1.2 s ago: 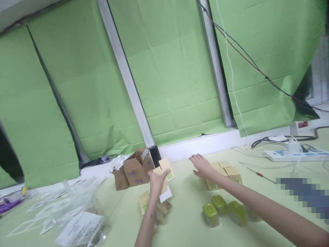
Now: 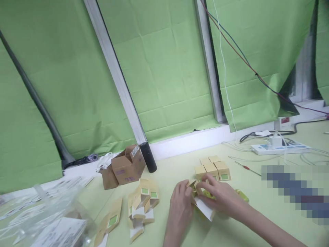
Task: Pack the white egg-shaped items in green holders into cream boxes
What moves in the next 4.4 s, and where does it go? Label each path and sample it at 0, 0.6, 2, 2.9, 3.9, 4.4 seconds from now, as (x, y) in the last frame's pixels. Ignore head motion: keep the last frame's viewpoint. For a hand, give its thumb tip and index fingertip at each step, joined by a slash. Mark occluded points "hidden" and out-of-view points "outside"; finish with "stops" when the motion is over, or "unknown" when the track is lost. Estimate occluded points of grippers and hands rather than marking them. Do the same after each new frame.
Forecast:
cream box: (200, 198) (169, 204) (165, 197) hidden hidden hidden
cream box: (200, 172) (200, 172) (199, 175) (173, 189) (170, 179) (167, 181)
green holder with white egg: hidden (181, 194) (187, 214) stops
green holder with white egg: hidden hidden hidden (183, 182) (192, 187) (197, 189)
clear plastic cover: hidden (176, 202) (188, 224) stops
left hand: (186, 200)/(194, 189) (167, 214)/(169, 195) (177, 173)/(166, 161) (174, 201)/(176, 182) (170, 173)/(174, 173) unknown
right hand: (202, 193)/(198, 191) (187, 190)/(186, 194) (195, 172)/(193, 167) (186, 175)/(186, 176) (188, 181)/(181, 182) (194, 186)/(191, 180)

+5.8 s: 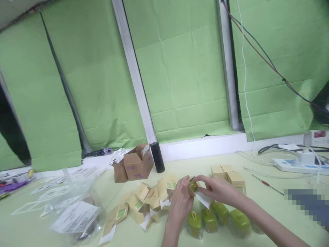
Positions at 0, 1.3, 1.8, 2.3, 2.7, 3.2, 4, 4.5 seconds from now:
cream box: (194, 189) hidden hidden (182, 177) stops
cream box: (217, 171) hidden (206, 175) (195, 190) (191, 192) (193, 186) (186, 168) (165, 170)
green holder with white egg: (193, 185) (209, 198) stops
green holder with white egg: hidden hidden hidden (194, 185) (205, 182) (215, 189) (232, 201) (232, 201)
right hand: (200, 187)/(195, 185) (199, 172)/(196, 166) (208, 177)/(207, 169) (205, 191)/(201, 189) (211, 178)/(211, 181) (212, 190)/(200, 180) (198, 175)/(192, 174) (224, 175)/(222, 169)

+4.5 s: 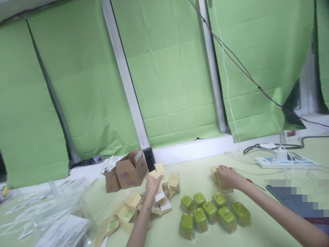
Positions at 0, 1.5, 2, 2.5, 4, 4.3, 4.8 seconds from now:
cream box: (158, 176) (164, 182) (164, 182) hidden hidden hidden hidden
cream box: (225, 181) (185, 185) (191, 180) (174, 171) (164, 184) hidden hidden
cream box: (215, 172) (215, 172) (217, 174) (219, 175) (187, 204) (177, 190) (191, 184)
green holder with white egg: hidden (230, 180) (234, 188) (239, 198) stops
green holder with white egg: hidden hidden hidden hidden (195, 195) (221, 179) hidden
left hand: (156, 170)/(153, 169) (187, 191)/(174, 179) (189, 177)/(191, 179) (171, 163)/(166, 161) (192, 213)/(191, 197) (179, 191)/(168, 184) (187, 178)/(189, 178)
right hand: (214, 176)/(212, 170) (234, 177)/(236, 183) (205, 184)/(196, 182) (208, 168)/(206, 163) (202, 188)/(205, 192) (223, 177)/(227, 181) (203, 184)/(195, 177)

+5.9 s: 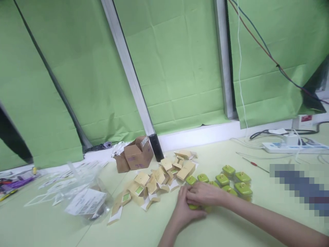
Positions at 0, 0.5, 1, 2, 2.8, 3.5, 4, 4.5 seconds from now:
green holder with white egg: (194, 203) (195, 204) (200, 163) (205, 171) (205, 171) (205, 171) hidden hidden
green holder with white egg: (191, 181) (191, 181) (191, 181) hidden hidden (182, 173) (192, 173) hidden
green holder with white egg: (203, 178) (203, 178) (199, 182) (191, 190) (183, 191) hidden hidden hidden
clear plastic cover: hidden hidden (193, 201) (186, 214) stops
clear plastic cover: hidden hidden hidden hidden hidden (181, 182) (168, 204) (171, 205)
left hand: (205, 215)/(196, 195) (204, 215)/(196, 200) (192, 213)/(190, 197) (194, 202)/(188, 178) (189, 200)/(183, 178) (192, 188)/(182, 164) (171, 211)/(170, 195) (213, 199)/(204, 179)
right hand: (189, 199)/(192, 200) (189, 199)/(194, 203) (198, 162)/(196, 158) (184, 190)/(180, 186) (180, 190)/(180, 189) (183, 171)/(182, 169) (191, 169)/(190, 165) (208, 181)/(206, 178)

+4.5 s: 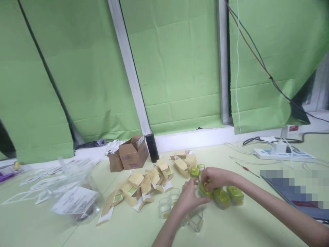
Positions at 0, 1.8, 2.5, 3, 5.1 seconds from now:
green holder with white egg: (221, 197) (236, 211) (228, 179) (229, 187) hidden
green holder with white egg: (235, 193) hidden (247, 199) (242, 212) (258, 201)
green holder with white egg: (217, 183) (217, 183) hidden hidden (202, 185)
clear plastic cover: (205, 195) (186, 200) stops
clear plastic cover: (223, 204) hidden (224, 210) (209, 206) hidden
clear plastic cover: (237, 201) hidden (248, 207) (238, 220) (210, 206)
right hand: (202, 184)/(200, 181) (235, 201)/(235, 208) (233, 180)/(232, 183) (237, 184)/(233, 185) (202, 181)/(203, 186)

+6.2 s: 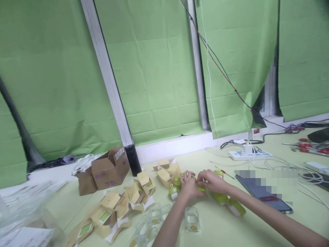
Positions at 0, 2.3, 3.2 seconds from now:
clear plastic cover: (192, 220) (196, 241) (180, 240)
left hand: (209, 196)/(201, 184) outside/(147, 233) (135, 244)/(131, 228)
right hand: (198, 182)/(196, 178) outside/(179, 219) (187, 194)/(183, 186)

